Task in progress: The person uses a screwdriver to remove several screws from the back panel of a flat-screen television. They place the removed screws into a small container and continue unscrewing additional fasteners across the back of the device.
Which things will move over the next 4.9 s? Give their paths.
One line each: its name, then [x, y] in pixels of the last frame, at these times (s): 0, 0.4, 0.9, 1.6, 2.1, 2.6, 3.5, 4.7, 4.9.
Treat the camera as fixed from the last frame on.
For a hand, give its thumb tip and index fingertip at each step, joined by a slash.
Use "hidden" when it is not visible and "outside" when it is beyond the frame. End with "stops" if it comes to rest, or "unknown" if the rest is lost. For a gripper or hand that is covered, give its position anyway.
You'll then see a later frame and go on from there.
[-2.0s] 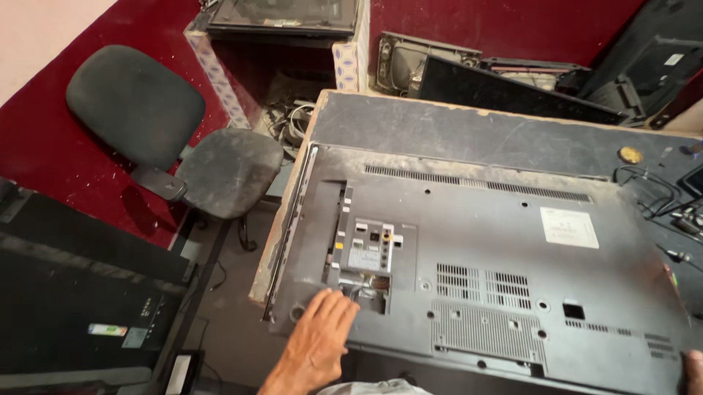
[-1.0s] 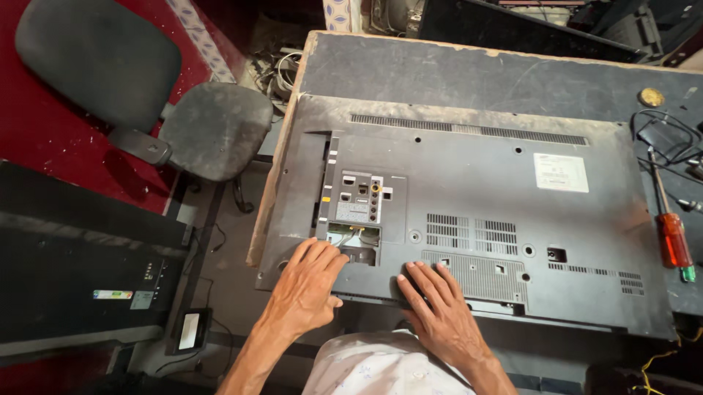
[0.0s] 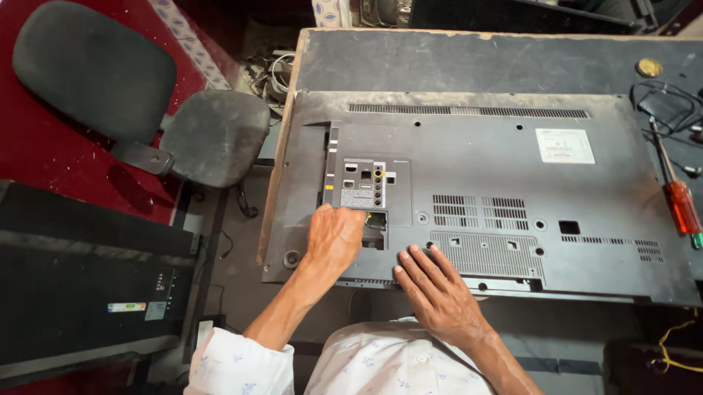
flat-screen TV with grey back cover: [472, 193] [467, 189] [467, 189] [467, 189] [467, 189] [467, 189] [467, 189] [459, 210] [468, 201]
left hand: [357, 226]/[355, 229] [355, 227]/[353, 229] [359, 227]/[357, 229] [357, 221]/[356, 216] [357, 219]/[361, 190] [355, 221]/[366, 186] [329, 211]/[319, 175] [295, 236]/[262, 229] [300, 220]/[272, 216]
right hand: [414, 289]/[399, 265] [409, 291]/[395, 265] [409, 289]/[395, 264] [407, 287]/[394, 262] [406, 285]/[392, 260] [403, 285]/[389, 258] [403, 288]/[386, 259] [666, 252]/[681, 266] [669, 246]/[679, 261]

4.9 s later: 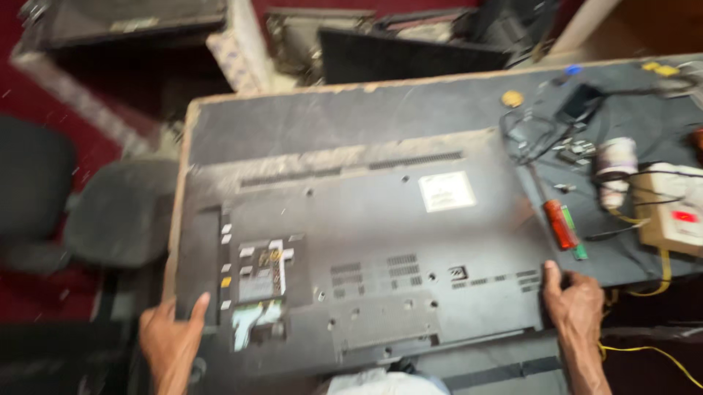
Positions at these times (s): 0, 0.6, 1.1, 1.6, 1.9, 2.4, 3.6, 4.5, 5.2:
metal screw with washer: hidden hidden hidden hidden hidden hidden hidden [415, 261] [333, 290]
left hand: [205, 304]/[175, 304] [204, 296]/[173, 296] [208, 297]/[176, 295] [220, 291]/[178, 270] [267, 288]/[234, 250] [336, 288]/[299, 251] [401, 253]/[381, 220] [381, 279]/[374, 251] [339, 295]/[321, 273]
right hand: [550, 265]/[564, 275] [556, 279]/[570, 287] [559, 281]/[568, 282] [542, 271]/[558, 258] [445, 242]/[461, 215] [431, 275]/[453, 240] [570, 162]/[562, 155] [425, 270]/[417, 252] [561, 241]/[574, 225]

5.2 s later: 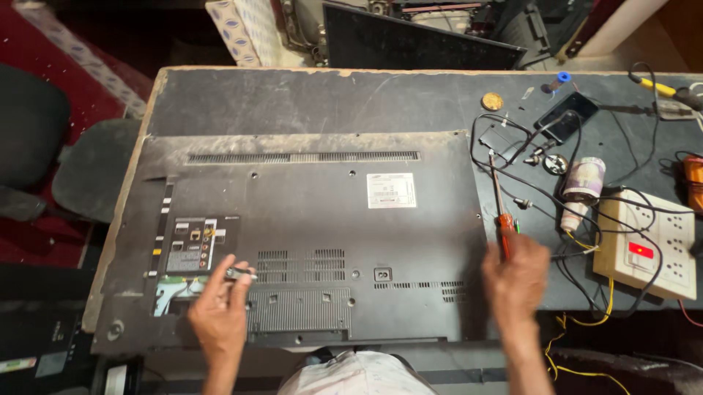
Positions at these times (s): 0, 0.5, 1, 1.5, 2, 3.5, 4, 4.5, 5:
red-handled screwdriver: [505, 226] [524, 214] [534, 226] [357, 252] [226, 238] [240, 219] [251, 212] [256, 209] [266, 210]
metal screw with washer: [244, 272] [229, 278] [227, 274] [221, 276] [230, 276] hidden hidden hidden hidden
left hand: [249, 278]/[234, 255] [225, 280]/[218, 262] [227, 276]/[223, 257] [221, 282]/[224, 265] [230, 285]/[231, 262] [220, 271]/[227, 262] [230, 270]/[237, 265] [225, 272]/[233, 257] [225, 274]/[232, 265]
right hand: [486, 246]/[499, 231] [529, 248]/[532, 234] [541, 281]/[547, 269] [288, 284]/[294, 260] [94, 273]/[42, 248] [156, 279]/[128, 232] [177, 265]/[171, 245] [189, 264]/[191, 255] [189, 267]/[188, 254]

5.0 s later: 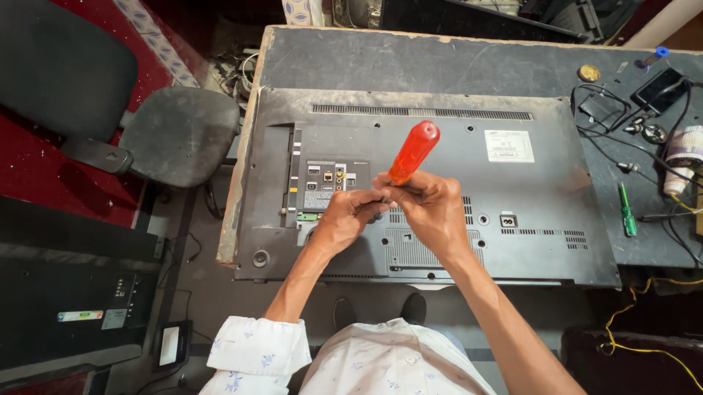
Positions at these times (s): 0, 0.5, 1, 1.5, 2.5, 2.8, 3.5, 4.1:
left hand: [385, 208]/[390, 201] [383, 221]/[385, 197] [380, 219]/[385, 197] [379, 221]/[384, 200] [373, 219]/[380, 197] [372, 218]/[380, 194] [383, 212]/[385, 191] [387, 210]/[390, 195]

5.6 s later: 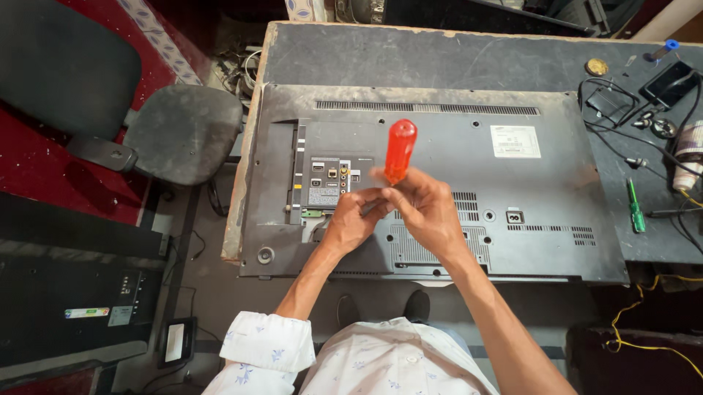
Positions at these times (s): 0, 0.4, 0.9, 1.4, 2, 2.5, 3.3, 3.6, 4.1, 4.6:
red-handled screwdriver: [398, 157] [422, 164] [414, 160] [418, 174] [697, 187] [690, 132] [655, 109] [676, 109] [634, 172] [534, 225]
metal screw with washer: hidden hidden [383, 210] [383, 213] [376, 220] [345, 230] [385, 219] stops
left hand: [391, 207]/[394, 197] [392, 207]/[399, 199] [375, 220]/[388, 188] [383, 221]/[387, 205] [390, 224]/[386, 209] [364, 228]/[355, 215] [404, 220]/[396, 203] [405, 217]/[397, 200] [477, 216]/[473, 195] [506, 225]/[497, 208]
right hand: [385, 192]/[384, 178] [384, 197]/[412, 136] [400, 177]/[423, 121] [407, 176]/[439, 127] [679, 164]/[691, 162] [681, 135]/[680, 141] [637, 120]/[653, 117] [664, 124]/[672, 127] [620, 185]/[622, 180] [513, 234]/[512, 230]

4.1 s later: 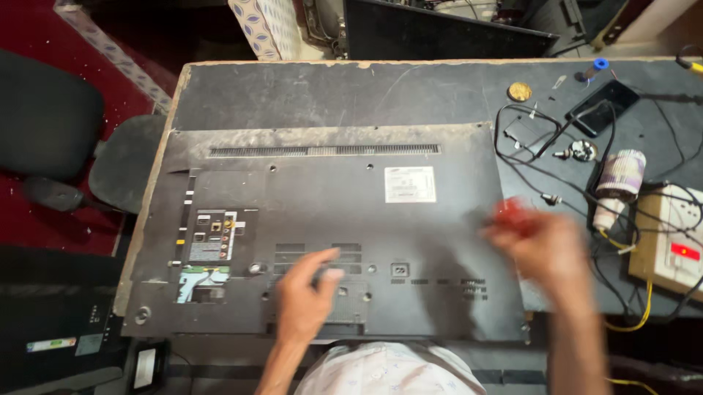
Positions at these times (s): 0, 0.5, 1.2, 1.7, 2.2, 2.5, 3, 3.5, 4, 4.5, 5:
red-handled screwdriver: [512, 217] [389, 283] [470, 330] [443, 322] [411, 285] [400, 283] [396, 278] [370, 267] [371, 266] [368, 258] [395, 267]
left hand: [331, 272]/[327, 249] [363, 281]/[361, 260] [373, 277]/[373, 261] [377, 289]/[379, 254] [373, 288]/[375, 251] [372, 285]/[377, 266] [370, 282]/[375, 267] [371, 285]/[376, 268] [368, 284]/[374, 265] [374, 278]/[375, 264] [373, 280]/[384, 271]
right hand: [496, 232]/[502, 224] [365, 293]/[369, 286] [439, 305]/[472, 271] [411, 307]/[492, 296] [385, 278]/[436, 248] [376, 275]/[416, 245] [377, 272]/[411, 241] [363, 277]/[372, 225] [348, 272]/[383, 233] [356, 279]/[372, 216] [361, 282]/[373, 240]

